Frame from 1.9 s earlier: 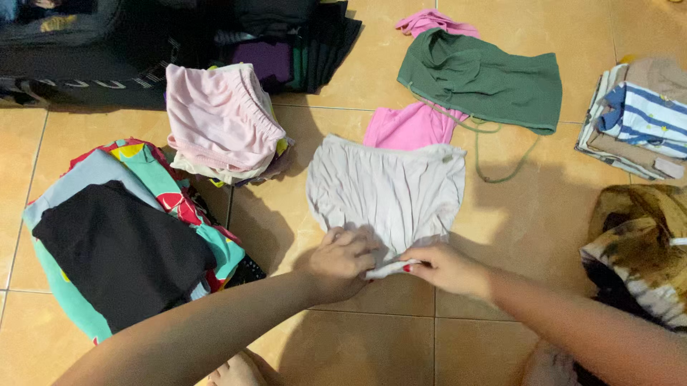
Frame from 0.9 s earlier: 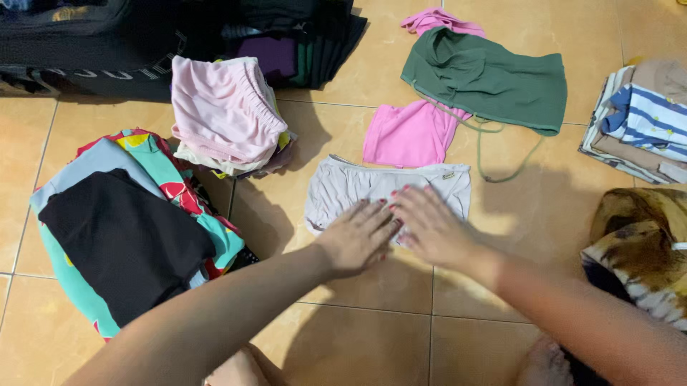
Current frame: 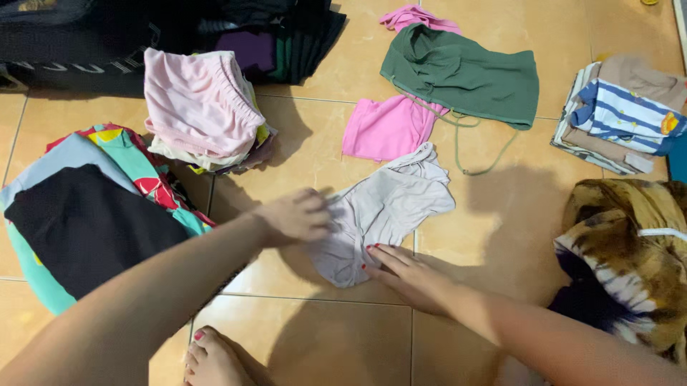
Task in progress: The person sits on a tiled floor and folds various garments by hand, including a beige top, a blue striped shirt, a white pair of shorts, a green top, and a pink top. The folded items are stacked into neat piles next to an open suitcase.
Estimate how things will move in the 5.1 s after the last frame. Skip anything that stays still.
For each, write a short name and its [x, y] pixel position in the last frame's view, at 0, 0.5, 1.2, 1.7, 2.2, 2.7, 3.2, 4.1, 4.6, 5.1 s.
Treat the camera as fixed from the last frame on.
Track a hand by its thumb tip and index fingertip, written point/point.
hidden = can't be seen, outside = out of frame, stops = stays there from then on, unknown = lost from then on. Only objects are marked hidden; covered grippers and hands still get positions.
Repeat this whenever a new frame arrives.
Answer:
off-white underwear shorts: [378, 214] [401, 258] [415, 210] [410, 197] [382, 204] [357, 205] [203, 85] [67, 33] [101, 54] [183, 114]
left hand: [308, 235]/[322, 232] [366, 303]/[371, 298] [368, 186]/[372, 175] [356, 179]/[357, 171] [355, 219]/[359, 193] [330, 198]/[326, 173] [144, 24]/outside outside [176, 121]/[171, 102] [171, 78]/[167, 54]
right hand: [395, 285]/[369, 266] [431, 294]/[421, 291] [458, 204]/[458, 197] [405, 261]/[389, 222] [420, 233]/[395, 207] [379, 211]/[372, 190] [258, 117]/[275, 82] [158, 126]/[171, 54] [205, 82]/[186, 62] [214, 82]/[196, 68]

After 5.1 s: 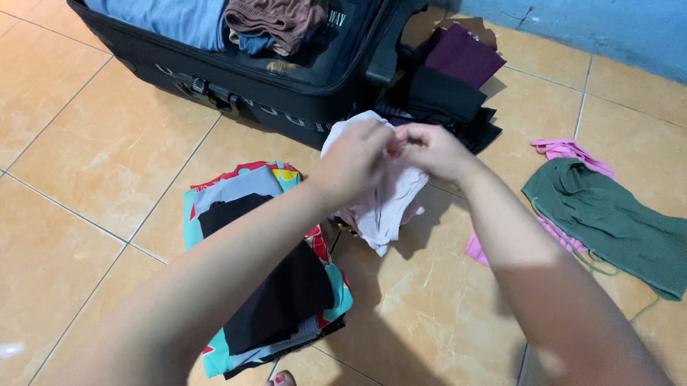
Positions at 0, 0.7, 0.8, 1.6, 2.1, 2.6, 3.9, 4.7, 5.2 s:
off-white underwear shorts: [384, 193] [385, 178] [387, 177] [366, 178] [361, 185] [355, 187] [366, 176] stops
green strappy top: [608, 221] [608, 221] [608, 221] [608, 221] [608, 221] [608, 221] [547, 282] [514, 298] [501, 260]
left hand: [385, 161]/[393, 145] [388, 196]/[363, 158] [390, 183]/[365, 152] [350, 152]/[331, 109] [403, 206]/[395, 154] [396, 204]/[388, 156] [507, 266]/[506, 271] [569, 287]/[570, 313] [427, 270]/[417, 236]
right hand: [399, 162]/[388, 146] [393, 147]/[403, 107] [391, 144]/[392, 104] [395, 172]/[411, 138] [423, 197]/[426, 184] [507, 295]/[507, 260] [498, 308]/[490, 295] [590, 251]/[591, 245] [662, 362]/[670, 349]

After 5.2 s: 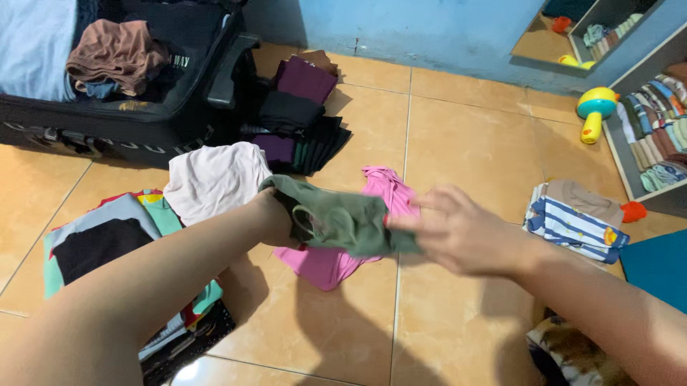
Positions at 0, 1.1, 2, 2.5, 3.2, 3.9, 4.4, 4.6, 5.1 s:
green strappy top: [341, 220] [399, 233] [398, 200] [392, 185] [389, 185] [417, 195] [392, 207] [382, 196] [404, 191]
left hand: [299, 249]/[294, 225] [347, 216]/[351, 209] [305, 190]/[312, 180] [312, 165]/[319, 150] [288, 128]/[306, 123] [396, 175]/[393, 171] [370, 155]/[380, 157] [370, 151]/[380, 154] [395, 166]/[400, 170]
right hand: [429, 252]/[431, 241] [475, 217]/[486, 218] [512, 186]/[502, 185] [514, 181]/[506, 182] [502, 176]/[497, 182] [454, 164]/[453, 165] [462, 179]/[457, 163] [451, 189]/[431, 178] [446, 166]/[456, 157]

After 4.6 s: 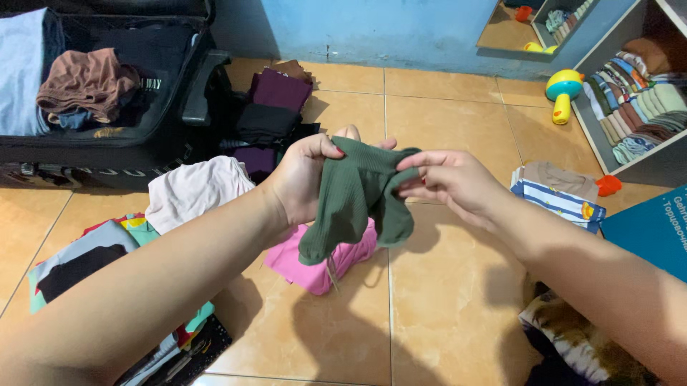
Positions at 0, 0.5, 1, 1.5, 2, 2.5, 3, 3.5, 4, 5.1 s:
green strappy top: [360, 193] [380, 186] [413, 190] [418, 167] [411, 171] [413, 151] [417, 132] [417, 161] [454, 153] [381, 145]
left hand: [338, 149]/[348, 151] [364, 162]/[370, 165] [399, 179]/[389, 171] [423, 178]/[428, 165] [402, 208]/[378, 147] [378, 174]/[371, 161] [361, 159]/[365, 155] [419, 200]/[395, 110] [412, 203]/[430, 179] [364, 164]/[385, 167]
right hand: [426, 179]/[406, 171] [417, 157]/[426, 147] [414, 148]/[418, 135] [414, 132]/[409, 136] [428, 152]/[426, 127] [444, 127]/[444, 83] [461, 107]/[440, 99] [441, 169]/[402, 155] [479, 134]/[451, 99] [405, 211]/[390, 177]

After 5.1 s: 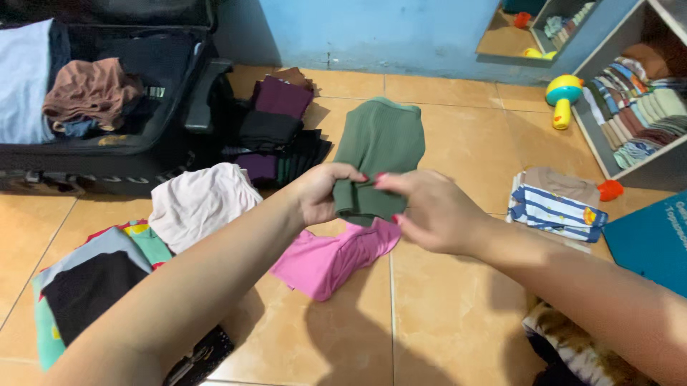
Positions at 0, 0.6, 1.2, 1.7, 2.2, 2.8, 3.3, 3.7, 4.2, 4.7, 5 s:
green strappy top: [378, 155] [253, 191] [203, 200] [198, 199] [198, 199] [211, 200] stops
pink camisole: [335, 255] [335, 255] [335, 255] [331, 241] [337, 240] [369, 236] [379, 245] [378, 217] [409, 177] [405, 66] [382, 203]
left hand: [363, 173]/[384, 176] [238, 196]/[258, 202] [176, 200]/[189, 191] [180, 189]/[168, 160] [247, 229]/[256, 197] [357, 229]/[354, 220] [358, 171]/[365, 169] [381, 219]/[374, 174] [296, 160]/[296, 157] [255, 57]/[261, 35] [278, 255]/[279, 254]
right hand: [402, 219]/[388, 186] [269, 185]/[252, 192] [244, 191]/[245, 184] [333, 248]/[340, 231] [358, 270]/[351, 260] [391, 173]/[392, 175] [420, 189]/[413, 160] [390, 155]/[381, 136] [523, 66]/[522, 58] [623, 42]/[624, 28] [523, 242]/[512, 241]

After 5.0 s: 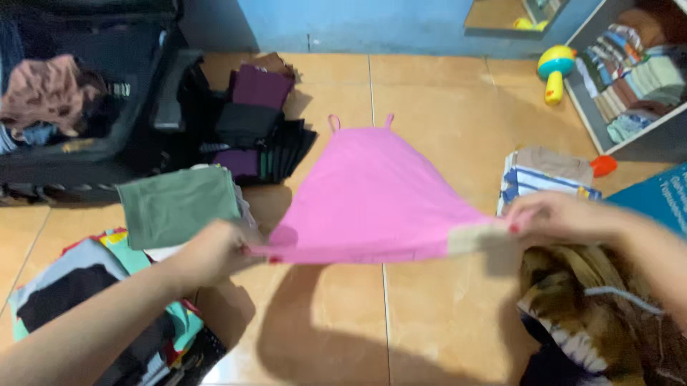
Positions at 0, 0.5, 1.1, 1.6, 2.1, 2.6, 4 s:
pink camisole: [374, 202] [382, 273] [377, 236] [371, 222] [397, 170] [384, 153] [384, 218]
left hand: [266, 260]/[267, 258] [284, 300]/[296, 299] [308, 285]/[299, 281] [276, 241]/[271, 240] [262, 130]/[253, 121] [248, 114]/[244, 92] [290, 223]/[296, 214]
right hand: [522, 230]/[511, 228] [501, 285]/[493, 287] [459, 287]/[471, 286] [477, 241]/[473, 237] [531, 117]/[532, 103] [509, 120]/[510, 102] [483, 214]/[485, 213]

